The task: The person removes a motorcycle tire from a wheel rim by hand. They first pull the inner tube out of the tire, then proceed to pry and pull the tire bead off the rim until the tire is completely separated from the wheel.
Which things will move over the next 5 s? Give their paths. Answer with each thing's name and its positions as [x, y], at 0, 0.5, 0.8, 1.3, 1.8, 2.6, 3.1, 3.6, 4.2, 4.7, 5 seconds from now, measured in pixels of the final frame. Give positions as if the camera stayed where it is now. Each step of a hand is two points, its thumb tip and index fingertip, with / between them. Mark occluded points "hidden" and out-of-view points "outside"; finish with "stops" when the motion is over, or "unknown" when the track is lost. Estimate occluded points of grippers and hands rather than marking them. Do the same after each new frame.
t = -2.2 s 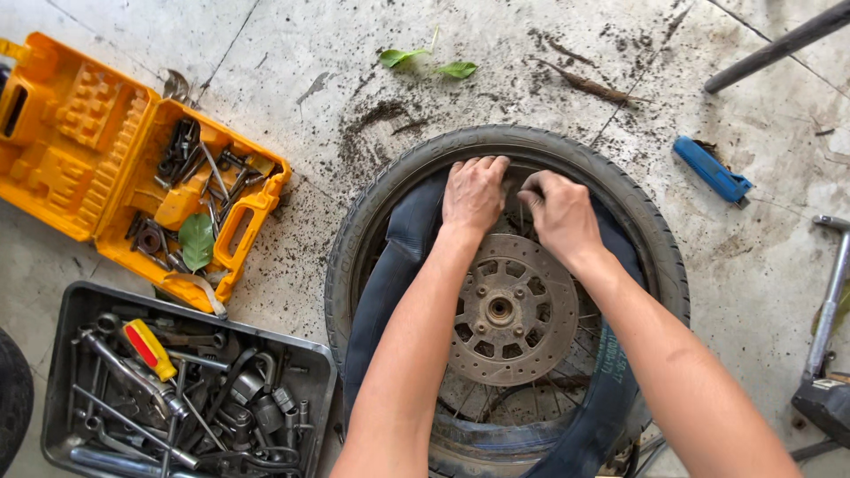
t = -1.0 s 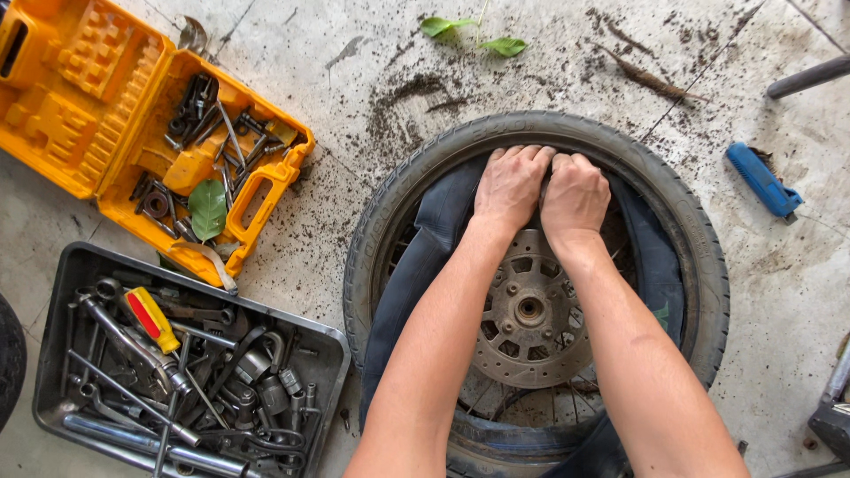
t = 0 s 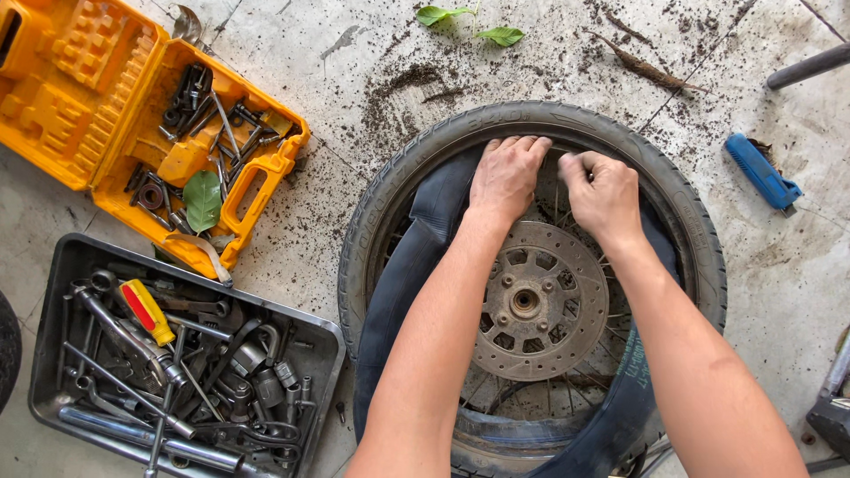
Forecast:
right hand: [563, 156]/[560, 171] [573, 177]/[556, 165] [559, 173]/[551, 160] [555, 174]/[555, 171] [553, 187]/[550, 175] [554, 187]/[567, 182] [564, 177]/[569, 175] [566, 165]/[569, 175] [560, 155]/[566, 160] [563, 154]/[566, 165] [567, 173]/[568, 160]

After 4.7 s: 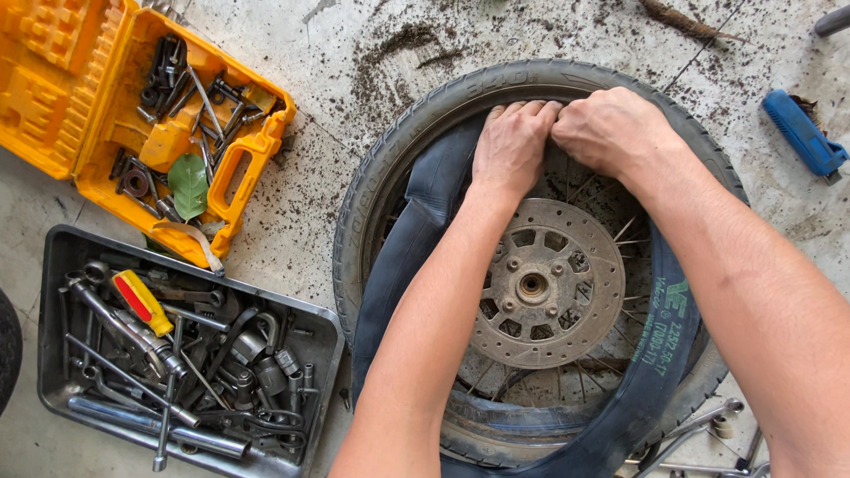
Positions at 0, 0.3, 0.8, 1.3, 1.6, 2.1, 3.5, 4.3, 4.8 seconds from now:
right hand: [573, 121]/[577, 133] [578, 142]/[579, 127] [554, 140]/[562, 137] [552, 141]/[562, 140] [548, 138]/[561, 137] [554, 143]/[562, 137] [563, 146]/[564, 147] stops

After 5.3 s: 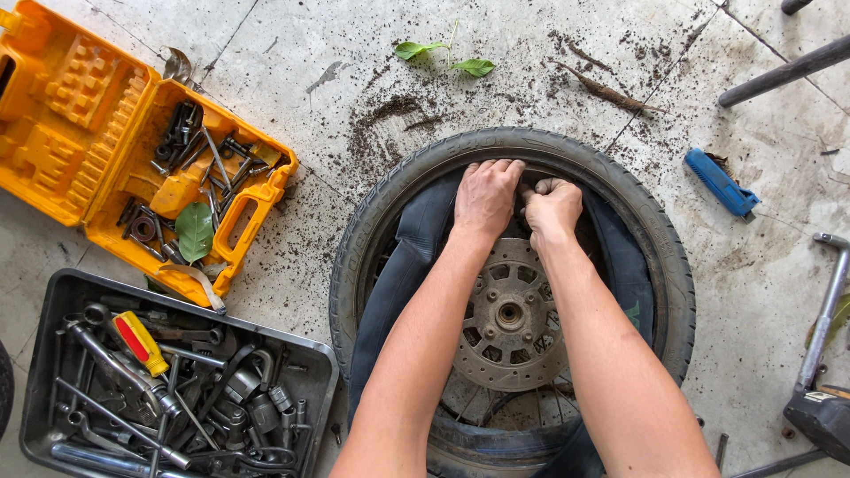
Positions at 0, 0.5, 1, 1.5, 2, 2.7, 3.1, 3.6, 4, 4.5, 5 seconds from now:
left hand: [508, 184]/[522, 169] [509, 182]/[522, 169] [510, 186]/[521, 170] [512, 185]/[520, 169] [512, 185]/[521, 169] [512, 183]/[523, 168] [509, 183]/[522, 167] [510, 182]/[522, 167] [509, 181]/[522, 167] [507, 183]/[523, 166] [518, 199]/[524, 167]
right hand: [527, 192]/[530, 193] [527, 196]/[530, 194] [530, 193]/[532, 192] [528, 191]/[533, 195] [528, 192]/[532, 196] [528, 188]/[531, 195] [524, 189]/[531, 194] [527, 190]/[531, 197] [525, 190]/[530, 196] [542, 191]/[543, 186] [545, 194]/[541, 191]

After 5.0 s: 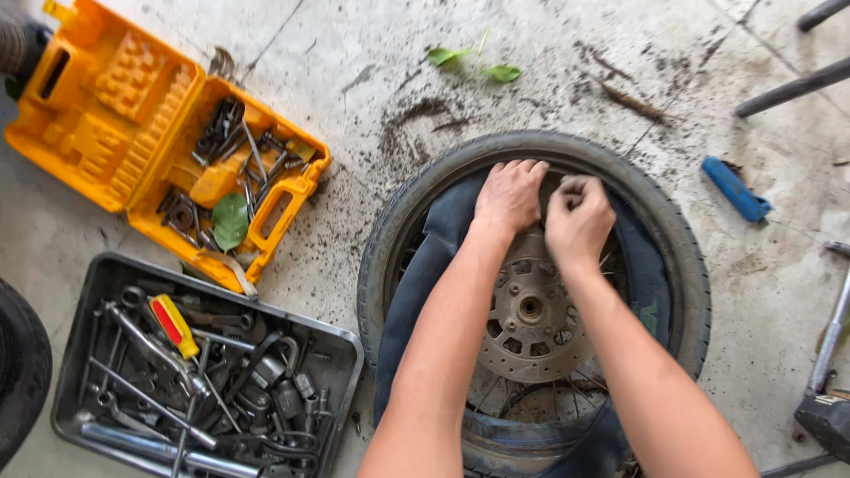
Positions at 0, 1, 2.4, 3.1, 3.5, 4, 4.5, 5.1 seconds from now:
spoked motorcycle wheel with tire: [531, 308] [536, 308] [535, 291] [530, 300] [533, 305] [522, 293] [527, 289] [528, 287]
dark rubber inner tube: [440, 246] [712, 306] [748, 307] [769, 323] [776, 328] [734, 338] [678, 374] [705, 342]
left hand: [538, 198]/[545, 167] [419, 432]/[431, 359] [435, 440]/[444, 424] [444, 433]/[450, 430] [448, 453]/[455, 435] [399, 401]/[426, 384] [419, 428]/[435, 380] [432, 446]/[437, 399]
right hand: [568, 192]/[564, 188] [708, 442]/[680, 394] outside/[496, 440] outside/[481, 414] outside/[497, 440] outside/[541, 466] [578, 403]/[563, 378] [466, 462]/[484, 413]

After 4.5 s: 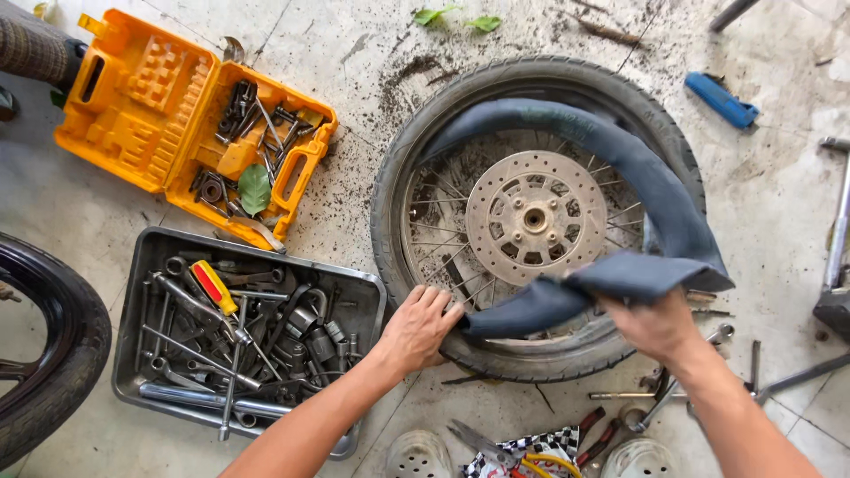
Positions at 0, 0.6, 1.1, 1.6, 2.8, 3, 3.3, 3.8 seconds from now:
dark rubber inner tube: [680, 252] [704, 224] [710, 213] [709, 209] [706, 210] [708, 209] [706, 204] [710, 219]
left hand: [448, 355]/[457, 308] [462, 370]/[461, 323] [477, 373]/[491, 306] [473, 376]/[489, 305] [469, 366]/[477, 340] [466, 365]/[467, 352] [476, 364]/[477, 350] [464, 347]/[463, 341]
right hand: [589, 292]/[572, 271] [495, 381]/[507, 332] [516, 389]/[512, 347] [506, 392]/[518, 354] [506, 394]/[501, 326] [503, 392]/[500, 334] [505, 396]/[516, 364] [519, 358]/[523, 341]

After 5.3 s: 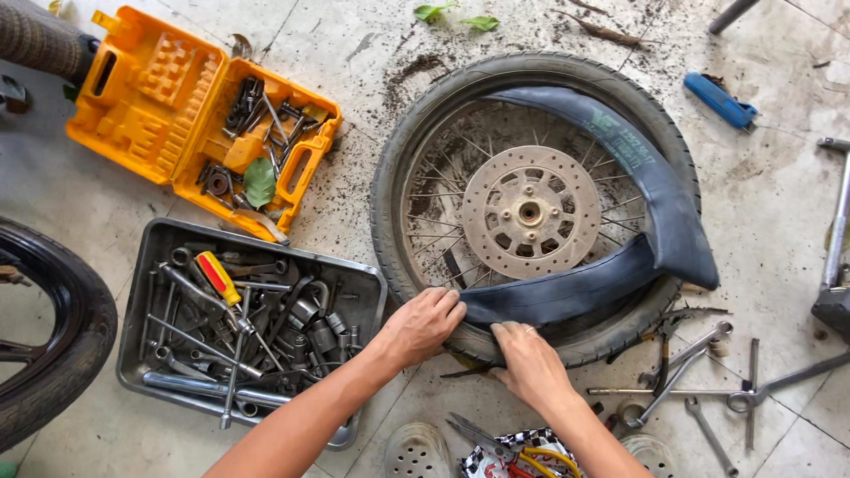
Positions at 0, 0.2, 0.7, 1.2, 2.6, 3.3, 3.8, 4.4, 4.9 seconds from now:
dark rubber inner tube: [675, 232] [675, 227] [682, 221] [683, 219] [656, 250] [641, 255] [649, 251] stops
left hand: [446, 323]/[455, 314] [444, 331]/[457, 316] [447, 339]/[476, 282] [452, 335]/[455, 330] [422, 328]/[457, 298] [449, 343]/[468, 318] [460, 340]/[475, 321] [456, 344]/[467, 337] [458, 350]/[464, 343]
right hand: [496, 375]/[496, 327] [500, 373]/[500, 337] [510, 379]/[487, 321] [509, 373]/[483, 324] [589, 366]/[592, 337] [506, 384]/[508, 345] [524, 380]/[494, 313] [518, 384]/[512, 347] [508, 393]/[516, 355]

